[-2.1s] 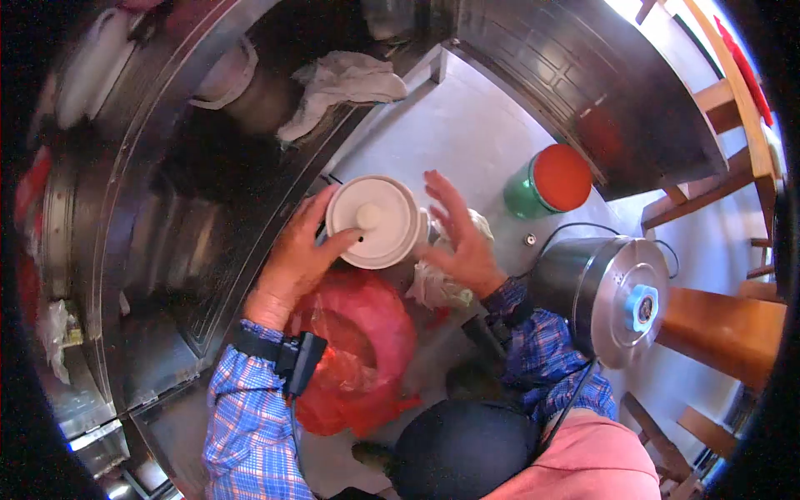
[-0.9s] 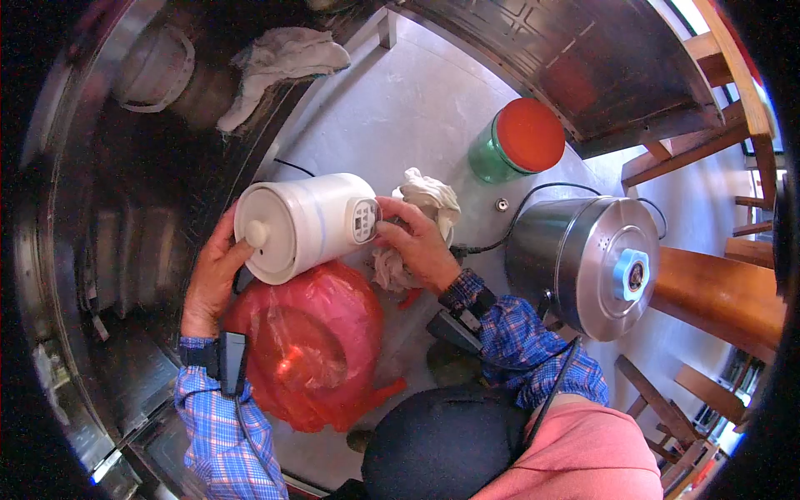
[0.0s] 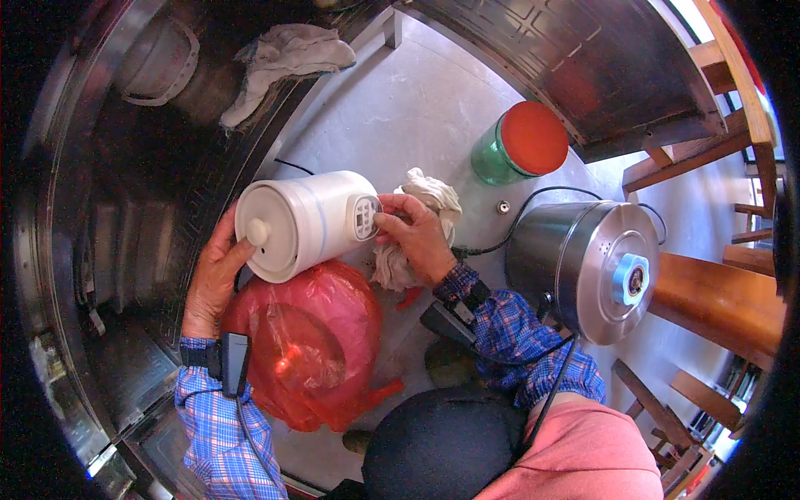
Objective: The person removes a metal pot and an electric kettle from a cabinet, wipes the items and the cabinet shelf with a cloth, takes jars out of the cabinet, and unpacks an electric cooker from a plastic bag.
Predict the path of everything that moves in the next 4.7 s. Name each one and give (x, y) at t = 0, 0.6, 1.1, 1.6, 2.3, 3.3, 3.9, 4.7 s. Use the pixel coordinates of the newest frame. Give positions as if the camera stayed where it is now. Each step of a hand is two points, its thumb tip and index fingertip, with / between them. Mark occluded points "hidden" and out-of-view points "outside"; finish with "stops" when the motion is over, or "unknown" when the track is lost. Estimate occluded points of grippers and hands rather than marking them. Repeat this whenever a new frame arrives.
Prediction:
white electric kettle with black cord: (308, 225) (305, 218) (306, 209) (313, 203) (324, 210) (324, 211) (351, 195) (381, 161)
right hand: (377, 213)/(376, 200) (379, 204)/(376, 189) (392, 204)/(388, 182) (330, 249)/(339, 145) (330, 243)/(305, 165) (317, 221)/(285, 188) (364, 241)/(367, 174) (377, 232)/(390, 144)

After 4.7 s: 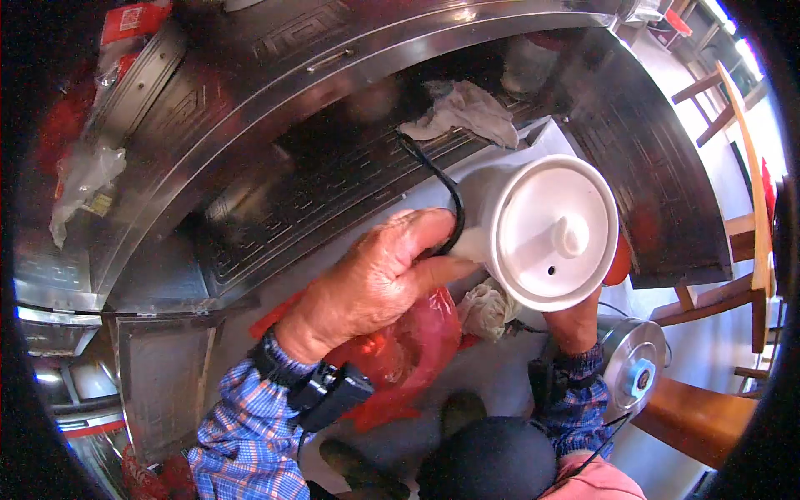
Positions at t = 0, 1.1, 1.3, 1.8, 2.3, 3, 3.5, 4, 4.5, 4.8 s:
white electric kettle with black cord: (538, 231) (334, 141) (339, 130) (292, 122) (322, 113) (322, 113) (322, 113) hidden hidden hidden
grey wiping cloth: (461, 114) (461, 114) (461, 114) (452, 121) (444, 123) (443, 119) (443, 119) (355, 153) (422, 140) (427, 142)
left hand: (460, 266)/(436, 251) (274, 145)/(285, 148) (266, 129)/(276, 131) (243, 147)/(237, 129) (239, 176)/(250, 173) (183, 188)/(205, 168) (278, 201)/(271, 194) (266, 193)/(256, 181) (211, 270)/(129, 143) (222, 222)/(189, 107)
right hand: (518, 274)/(554, 224) (349, 151)/(358, 89) (365, 131)/(376, 91) (411, 122)/(429, 85) (397, 137)/(405, 99) (339, 233)/(331, 231) (321, 174)/(321, 153) (335, 171)/(339, 136) (384, 157)/(382, 130) (392, 155)/(390, 132)

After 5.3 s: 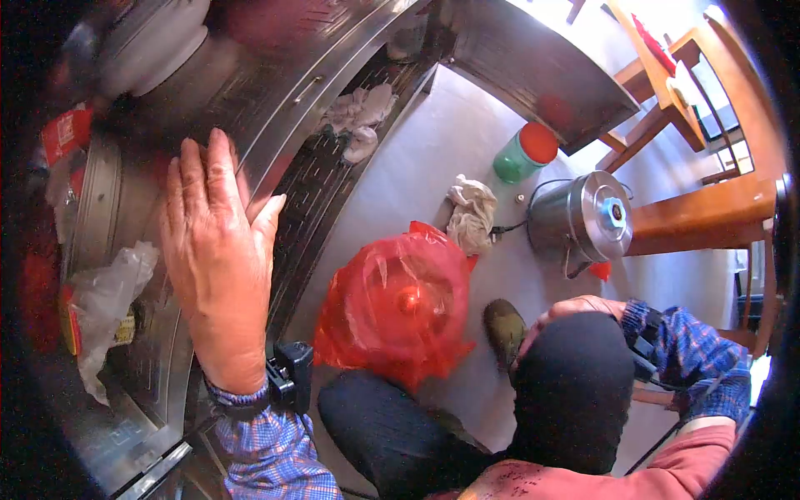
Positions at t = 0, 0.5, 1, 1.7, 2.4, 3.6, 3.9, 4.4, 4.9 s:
grey wiping cloth: (358, 117) (358, 117) (358, 117) (358, 117) (358, 117) (358, 117) (358, 117) (363, 101) hidden
clear glass jar with brown lid: (406, 40) (406, 40) (406, 51) (449, 99) (454, 77) (471, 107) (474, 117) (486, 112) (486, 112)
left hand: (261, 192)/(220, 122) (257, 188)/(219, 110) (263, 181)/(218, 112) (259, 185)/(225, 114) (261, 174)/(223, 90) (255, 182)/(222, 99) (259, 183)/(225, 105) (268, 176)/(222, 103) (278, 164)/(211, 117)
right hand: (560, 336)/(539, 329) (412, 46)/(410, 35) (390, 29)/(383, 13) (492, 83)/(465, 26) (552, 64)/outside (472, 115)/(471, 65) (479, 126)/(474, 79) (362, 130)/(344, 112) (344, 80)/(347, 72)

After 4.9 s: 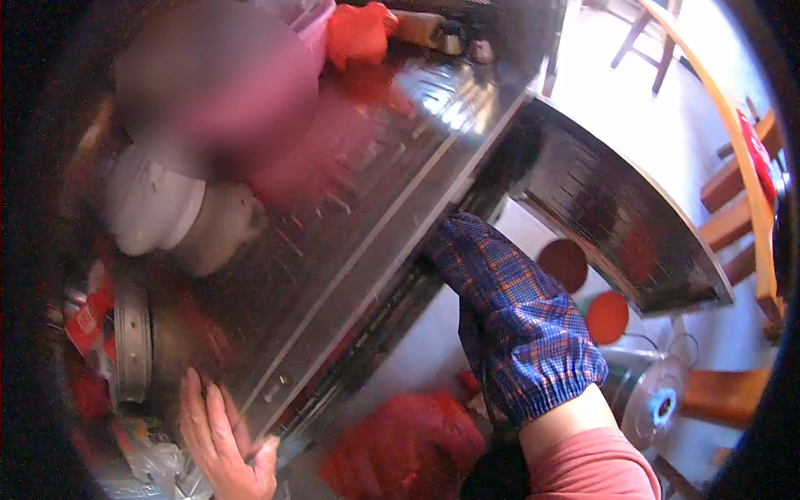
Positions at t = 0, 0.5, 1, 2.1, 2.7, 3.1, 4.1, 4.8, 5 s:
grey wiping cloth: hidden hidden hidden (577, 166) (718, 260) (521, 386) (507, 389) stops
clear glass jar with brown lid: (559, 269) (559, 269) (559, 269) (559, 269) (559, 269) (559, 269) (539, 279) (476, 344) (473, 344)
left hand: (275, 439)/(207, 382) (228, 409)/(206, 388) (266, 439)/(205, 385) (265, 440)/(198, 391) (257, 435)/(193, 401) (259, 432)/(199, 401) unknown
right hand: (395, 203)/(401, 188) (408, 156)/(415, 146) (422, 156)/(430, 146) (578, 128)/(555, 108) (727, 233)/(720, 215) (526, 356)/(511, 342) (538, 294)/(541, 236) (490, 363)/(455, 331) (487, 365)/(454, 332)

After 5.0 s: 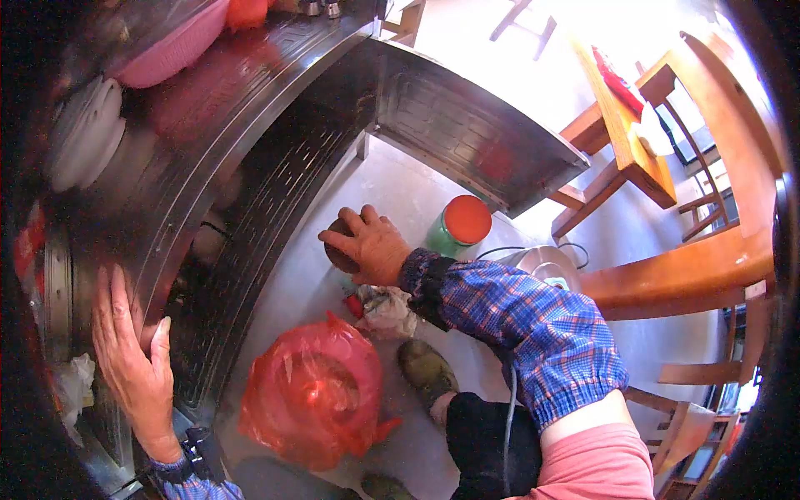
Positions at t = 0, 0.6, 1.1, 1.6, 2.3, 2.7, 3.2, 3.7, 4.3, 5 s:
clear glass jar with brown lid: (344, 250) (354, 248) (354, 248) (354, 248) (354, 248) (354, 248) hidden hidden (345, 255) (428, 215)
green jar with red lid: (460, 225) (447, 234) (400, 170) (313, 135) (303, 117) hidden hidden hidden hidden hidden
right hand: (360, 269)/(321, 231) (467, 242)/(435, 208) (434, 180)/(428, 112) (330, 146)/(343, 84) (297, 136)/(298, 85) (276, 139)/(268, 111) (226, 63)/(231, 44) (251, 70)/(254, 54) (367, 265)/(321, 222) (439, 222)/(428, 170)

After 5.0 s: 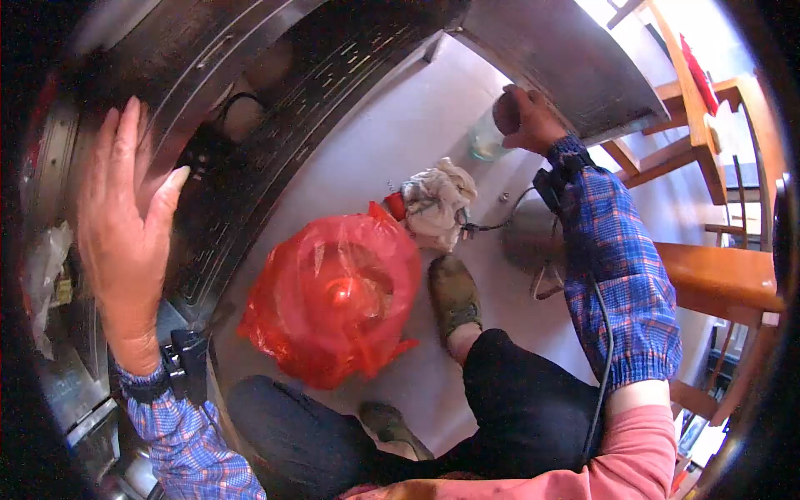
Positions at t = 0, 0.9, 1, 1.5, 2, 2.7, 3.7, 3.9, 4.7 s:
red plastic bag: (332, 297) (341, 299) (342, 300) (350, 299) (332, 303) (329, 277) (346, 256) (350, 244) (320, 262)
left hand: (161, 165)/(137, 97) (282, 304)/(251, 245) (283, 318)/(249, 272) (323, 358)/(321, 336) (268, 340)/(267, 310) (251, 241)/(231, 216) (310, 293)/(301, 265) (343, 281)/(344, 281) (274, 307)/(242, 280)
right hand: (508, 138)/(507, 83) (393, 265)/(372, 217) (397, 261)/(378, 220) (405, 247)/(389, 228) (405, 211)/(402, 193) (422, 235)/(406, 212) (447, 263)/(421, 234) (395, 326)/(366, 286) (421, 276)/(405, 270)

